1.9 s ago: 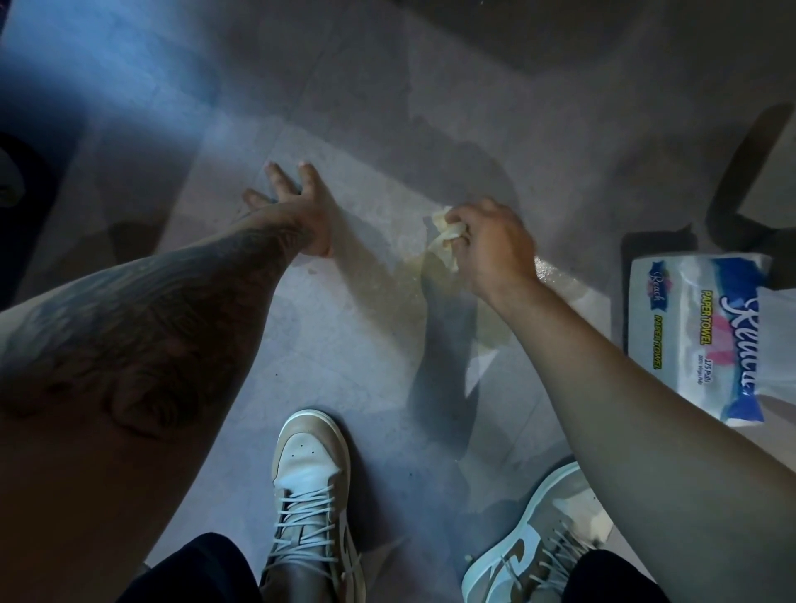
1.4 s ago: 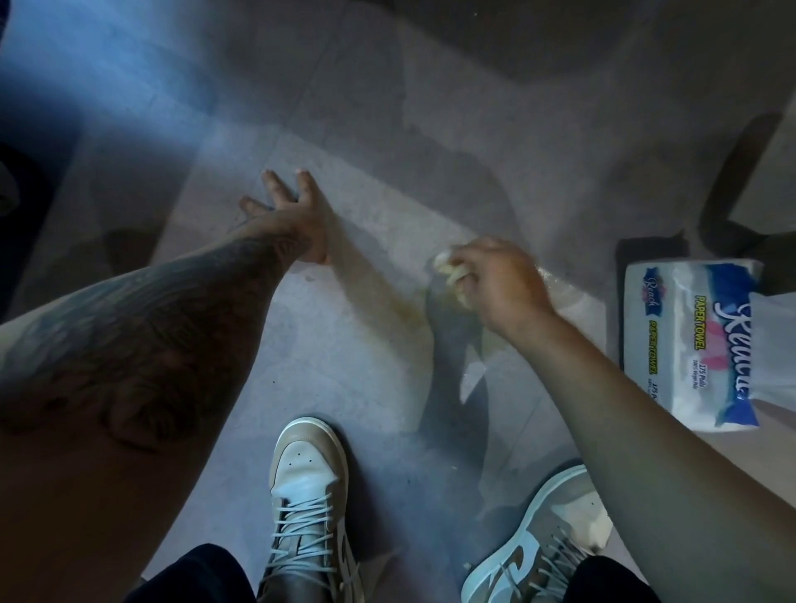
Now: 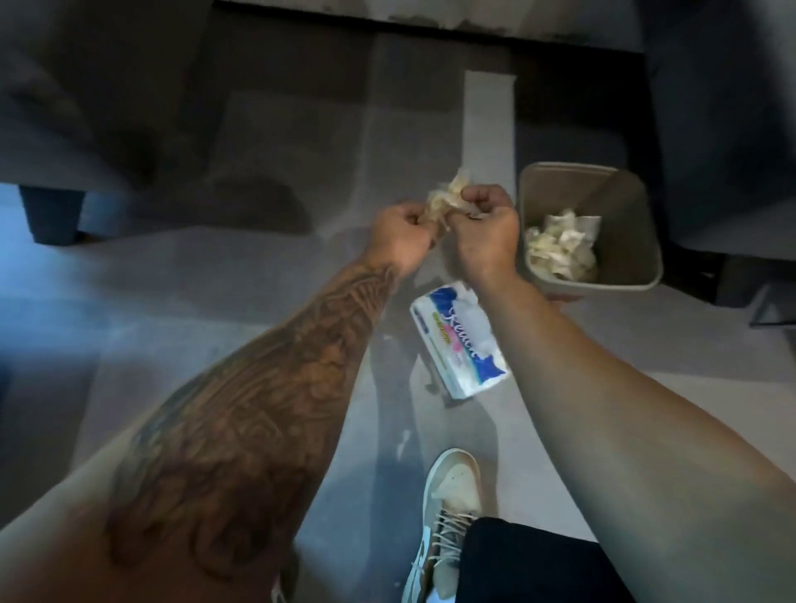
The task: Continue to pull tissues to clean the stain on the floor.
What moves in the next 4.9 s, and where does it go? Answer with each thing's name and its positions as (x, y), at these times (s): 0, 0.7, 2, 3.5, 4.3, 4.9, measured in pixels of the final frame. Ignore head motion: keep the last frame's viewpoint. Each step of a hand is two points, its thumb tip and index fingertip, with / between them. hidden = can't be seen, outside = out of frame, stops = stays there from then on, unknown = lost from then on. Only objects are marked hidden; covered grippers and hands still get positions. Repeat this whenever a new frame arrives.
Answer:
white paper towel sheets: hidden hidden (446, 289) (315, 342) (272, 398) (276, 403)
left hand: (438, 225)/(443, 225) (507, 264)/(495, 248) (443, 292)/(439, 301) (262, 301)/(320, 325) (231, 389)/(231, 386) (206, 410)/(172, 403)
right hand: (449, 218)/(463, 198) (526, 273)/(529, 270) (412, 349)/(415, 314) (285, 357)/(279, 346) (306, 393)/(313, 392) (246, 414)/(249, 373)

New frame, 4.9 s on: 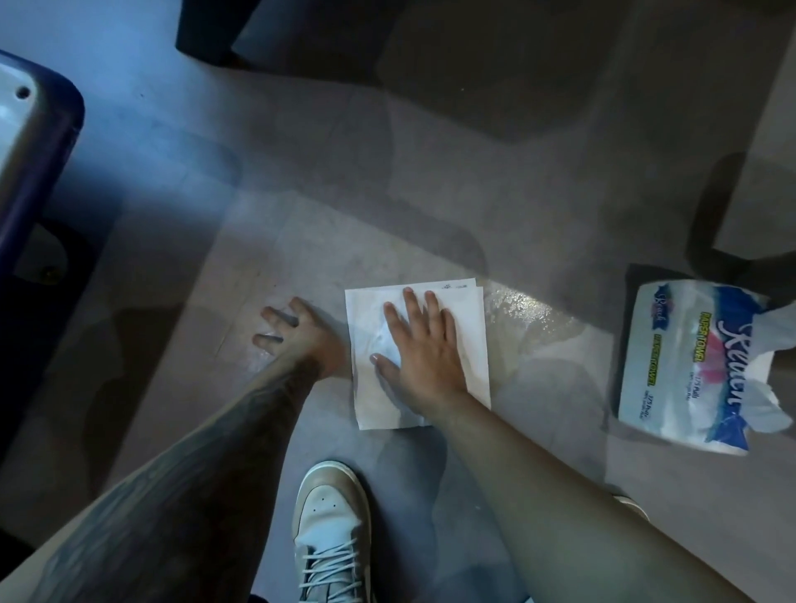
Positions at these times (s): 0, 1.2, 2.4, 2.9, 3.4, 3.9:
white paper towel sheets: (415, 354) (462, 344) (492, 326) (545, 309) (451, 303) (480, 327)
left hand: (328, 330)/(289, 306) (368, 353)/(292, 298) stops
right hand: (377, 354)/(391, 305) (443, 353)/(457, 317) (514, 306)/(510, 290) (565, 322)/(560, 287) (427, 348)/(451, 302) (489, 353)/(486, 310)

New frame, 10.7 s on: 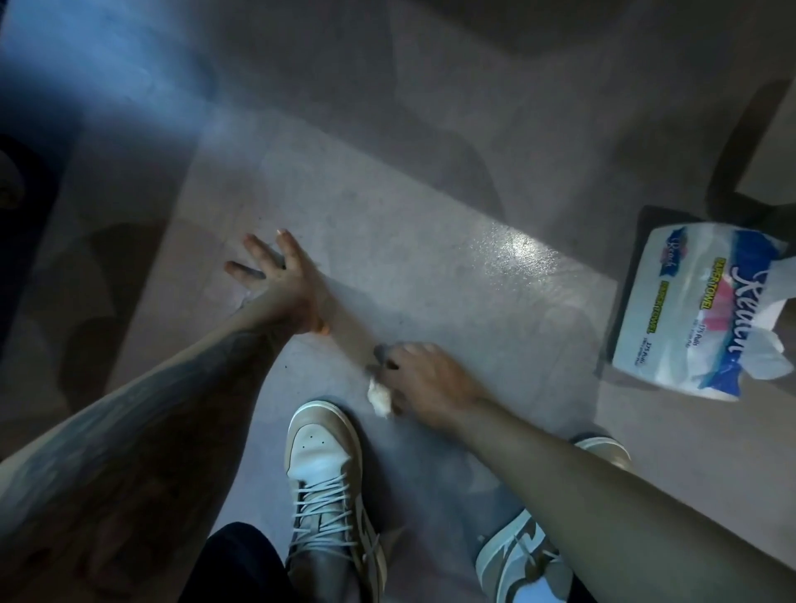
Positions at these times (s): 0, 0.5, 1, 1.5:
white paper towel sheets: (381, 395) (470, 325) (544, 308) outside
left hand: (337, 326)/(281, 238) (327, 325)/(281, 232) (521, 312)/(508, 259) outside
right hand: (384, 384)/(373, 362) (489, 343)/(479, 324) (570, 320)/(558, 294) outside

